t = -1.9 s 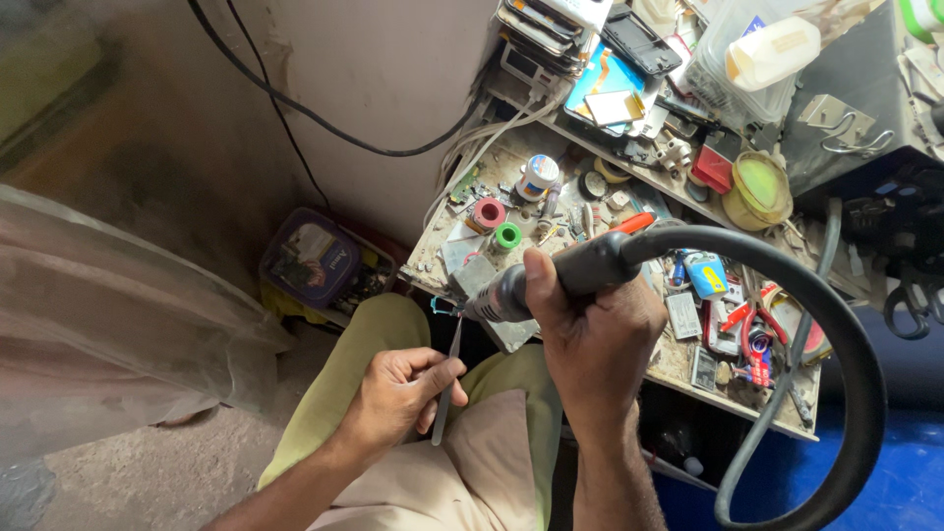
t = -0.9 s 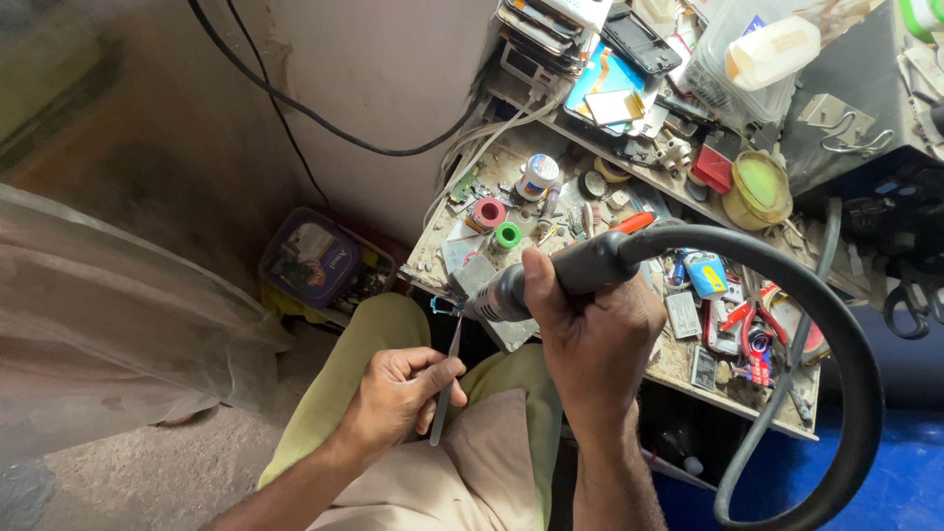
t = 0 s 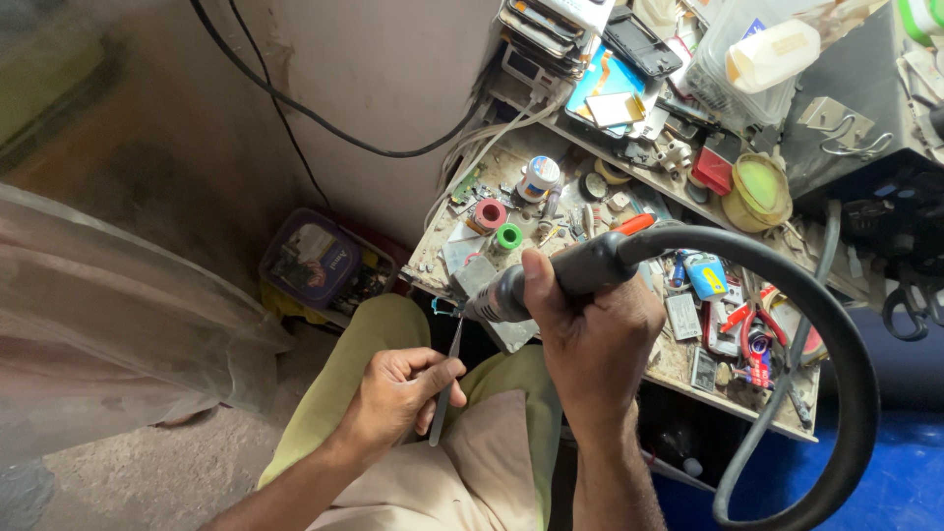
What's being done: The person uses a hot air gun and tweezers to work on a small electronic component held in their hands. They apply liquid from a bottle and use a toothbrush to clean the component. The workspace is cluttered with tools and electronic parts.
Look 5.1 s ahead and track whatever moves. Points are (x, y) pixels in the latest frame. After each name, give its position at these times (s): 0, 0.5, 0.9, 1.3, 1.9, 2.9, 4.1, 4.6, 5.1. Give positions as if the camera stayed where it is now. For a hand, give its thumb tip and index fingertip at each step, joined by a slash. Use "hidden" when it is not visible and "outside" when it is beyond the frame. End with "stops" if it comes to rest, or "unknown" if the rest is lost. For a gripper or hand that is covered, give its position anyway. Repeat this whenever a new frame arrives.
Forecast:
hot air gun: (552, 277) (550, 277) (550, 278) (554, 278) (883, 240) outside (932, 147) stops
metal tweezers: (448, 381) (447, 381) (448, 381) (449, 384) (436, 407) (415, 408) (419, 415) (491, 252) hidden
tiny metal connector: hidden hidden hidden (465, 319) (463, 342) (454, 354) (462, 354) hidden hidden
left hand: (456, 364)/(461, 383) (454, 365)/(452, 396) (455, 366)/(456, 392) (456, 368)/(456, 398) (442, 399)/(450, 408) (425, 414)/(427, 412) (434, 413)/(440, 415) (486, 287)/(486, 285) (475, 290)/(466, 284)
right hand: (528, 257)/(553, 270) (528, 257)/(556, 272) (527, 259)/(555, 273) (532, 261)/(560, 275) (929, 300)/(880, 271) (909, 152)/(866, 135) (877, 246)/(911, 238) (887, 326)/(937, 309) (880, 412)/(922, 401)

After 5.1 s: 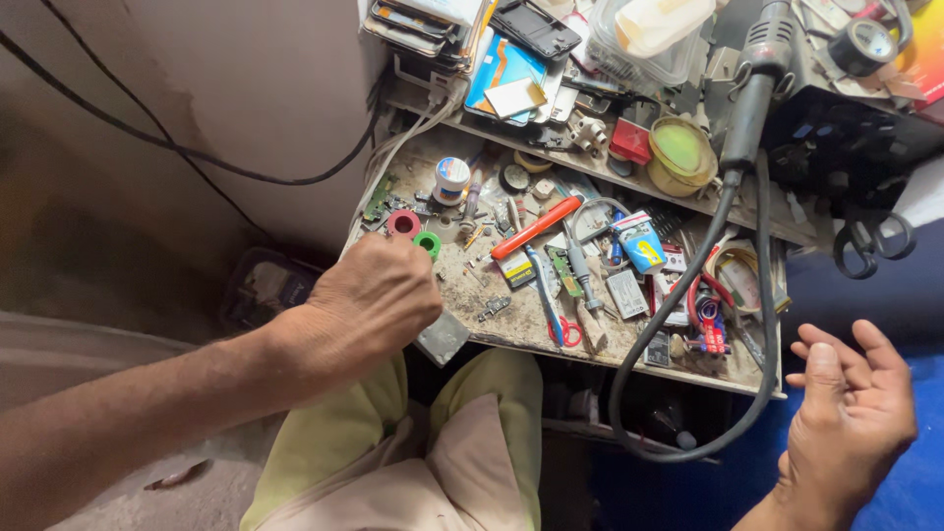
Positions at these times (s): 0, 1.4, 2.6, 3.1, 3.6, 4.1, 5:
metal tweezers: hidden (327, 354) (383, 272) (382, 288) (316, 257) stops
small blue circuit board: hidden (391, 313) (496, 311) (504, 304) (444, 331) (470, 266) (441, 291)
grey rectangular block: (438, 332) (520, 285) (605, 271) stops
left hand: (399, 299)/(389, 296) (356, 330)/(352, 310) (394, 284)/(384, 272) (401, 299)/(409, 277) (424, 337)/(430, 335) (445, 290)/(453, 300) (414, 312)/(421, 269)
right hand: (818, 347)/(858, 328) (518, 324)/(551, 301) (514, 340)/(519, 331) (510, 337)/(514, 330) (456, 344)/(457, 342) (471, 303)/(470, 297) (466, 306)/(473, 302)

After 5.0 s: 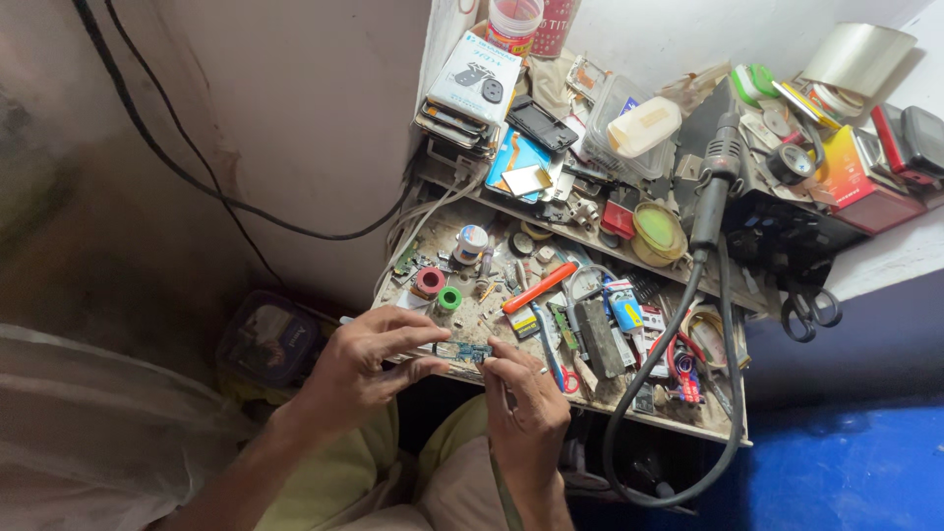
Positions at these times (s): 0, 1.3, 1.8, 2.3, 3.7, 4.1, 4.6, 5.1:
small blue circuit board: (462, 353) (449, 360) (440, 352) (444, 334) (469, 383) (467, 385) (462, 383) (471, 387)
clear spray bottle: hidden hidden hidden outside (520, 503) (526, 511) outside outside
left hand: (441, 371)/(448, 333) (423, 381)/(421, 350) (421, 350)/(425, 338) (415, 354)/(409, 329) (458, 401)/(449, 378) stops
right hand: (483, 366)/(492, 363) outside outside (735, 181)/(810, 149) (572, 476)/(530, 398) (574, 479)/(549, 409) outside/(475, 506) (497, 518)/(519, 476)

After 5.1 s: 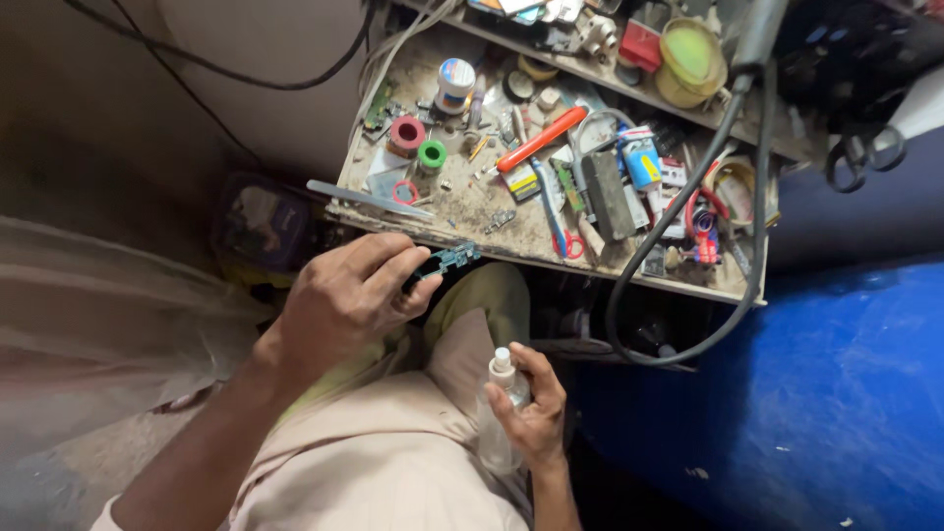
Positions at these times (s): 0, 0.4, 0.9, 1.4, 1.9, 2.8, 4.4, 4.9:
small blue circuit board: (451, 258) (457, 268) (451, 271) (445, 274) (441, 268) (437, 265) (370, 246) (386, 245)
clear spray bottle: (501, 413) (514, 414) (497, 364) (486, 363) (484, 363) (481, 360) outside hidden
right hand: (495, 387)/(517, 348) (557, 362)/(561, 318) (497, 315)/(502, 273) (469, 295)/(472, 260) (464, 284)/(468, 251) (461, 279)/(467, 242) outside unknown

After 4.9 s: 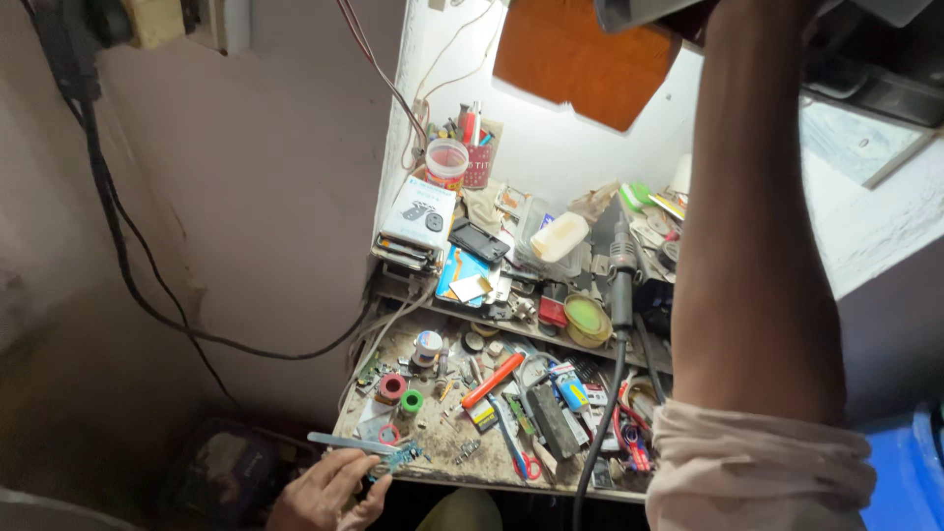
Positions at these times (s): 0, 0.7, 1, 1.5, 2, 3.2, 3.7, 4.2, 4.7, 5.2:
small blue circuit board: (397, 460) (399, 431) (403, 425) (409, 426) (415, 427) (424, 465) (401, 442) (393, 447) (391, 439) (400, 434)
blue and white toothbrush: (507, 434) (507, 434) (507, 434) (506, 407) (548, 393) (471, 414) (444, 443) (446, 489) (428, 465) (430, 456)
left hand: (383, 479)/(369, 461) (386, 459)/(374, 434) (393, 449)/(379, 428) (398, 448)/(384, 428) (402, 451)/(390, 431) (416, 480)/(411, 437) (396, 453)/(410, 434) (385, 451)/(403, 435) (382, 444)/(400, 433) (383, 440)/(402, 430)
right hand: outside (626, 114)/(632, 115) (576, 213)/(583, 207) (507, 417)/(523, 417) (560, 416)/(561, 415) (454, 459)/(458, 479) (455, 488)/(440, 480) (454, 499)/(451, 475) (447, 500)/(445, 477) (443, 491)/(443, 469)

